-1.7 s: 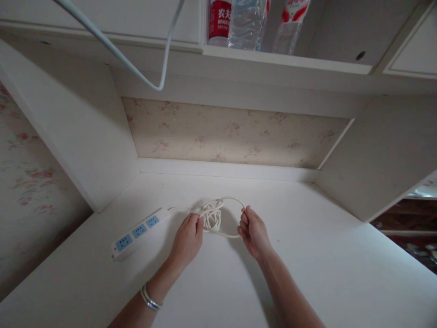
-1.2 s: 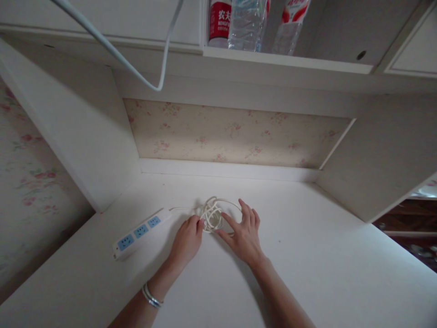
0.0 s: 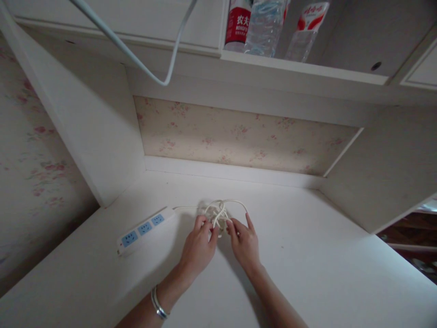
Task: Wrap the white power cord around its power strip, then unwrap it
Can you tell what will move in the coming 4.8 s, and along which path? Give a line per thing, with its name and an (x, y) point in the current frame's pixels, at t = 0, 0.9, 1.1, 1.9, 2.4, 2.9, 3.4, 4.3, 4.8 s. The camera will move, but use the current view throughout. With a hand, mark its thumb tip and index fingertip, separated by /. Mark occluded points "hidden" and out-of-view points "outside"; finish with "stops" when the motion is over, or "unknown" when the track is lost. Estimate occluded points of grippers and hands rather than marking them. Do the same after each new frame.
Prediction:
left hand: (216, 227)/(215, 233) (220, 237)/(221, 236) (219, 234)/(217, 230) (212, 220)/(214, 218) (214, 226)/(218, 225) (221, 235)/(207, 240) (206, 219)/(210, 224) (206, 237)/(200, 249) (211, 250)/(212, 262)
right hand: (229, 225)/(225, 227) (278, 212)/(275, 211) (275, 212)/(272, 209) (271, 212)/(266, 210) (268, 214)/(266, 213) (276, 213)/(274, 211) (237, 221)/(233, 225) (257, 212)/(253, 217) (254, 214)/(255, 214)

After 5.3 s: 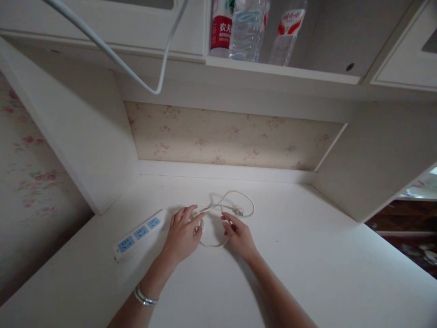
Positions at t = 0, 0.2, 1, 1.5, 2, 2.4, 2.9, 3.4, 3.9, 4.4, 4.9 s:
white power strip cord: (215, 208) (213, 209) (210, 210) (210, 209) (218, 217) (220, 224) (224, 227) (220, 224) (221, 229) (221, 222) (216, 216)
left hand: (199, 228)/(207, 216) (194, 234)/(206, 225) (195, 216)/(195, 209) (202, 217)/(202, 210) (211, 228)/(215, 221) (213, 231)/(218, 226) (218, 239)/(225, 231) (220, 237)/(226, 230) (218, 236)/(222, 241) (215, 230)/(222, 230) (208, 223)/(213, 218)
right hand: (224, 224)/(221, 214) (232, 219)/(229, 212) (261, 215)/(269, 210) (255, 210)/(258, 205) (253, 212)/(249, 210) (233, 221)/(232, 224) (235, 220)/(232, 223) (222, 233)/(217, 231) (251, 211)/(250, 203) (237, 218)/(237, 205) (258, 208)/(259, 205)

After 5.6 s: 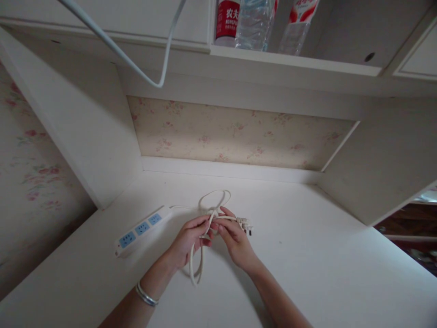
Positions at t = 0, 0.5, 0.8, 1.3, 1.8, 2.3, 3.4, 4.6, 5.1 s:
white power strip cord: (212, 219) (207, 214) (206, 214) (213, 217) (211, 215) (221, 221) (223, 220) (217, 215) (210, 211)
left hand: (211, 222)/(217, 218) (203, 216)/(207, 209) (203, 216)/(207, 208) (209, 227)/(209, 213) (215, 233)/(218, 229) (196, 210)/(194, 217) (204, 231)/(203, 223) (222, 260)/(228, 257) (214, 224)/(211, 231)
right hand: (220, 229)/(213, 222) (233, 219)/(230, 219) (232, 219)/(230, 213) (227, 225)/(224, 227) (218, 231)/(216, 225) (243, 212)/(240, 214) (242, 213)/(237, 216) (223, 231)/(218, 232) (218, 246)/(208, 230)

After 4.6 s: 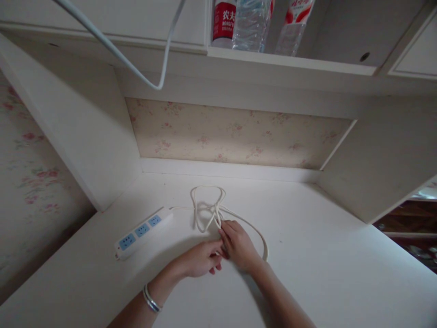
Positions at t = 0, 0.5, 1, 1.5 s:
white power strip cord: (216, 216) (210, 212) (200, 201) (210, 204)
left hand: (222, 261)/(229, 257) (214, 225)/(211, 231) (190, 207)/(193, 213) (205, 216)/(208, 212)
right hand: (223, 231)/(218, 232) (218, 246)/(208, 231) (241, 237)/(223, 217) (239, 218)/(236, 209)

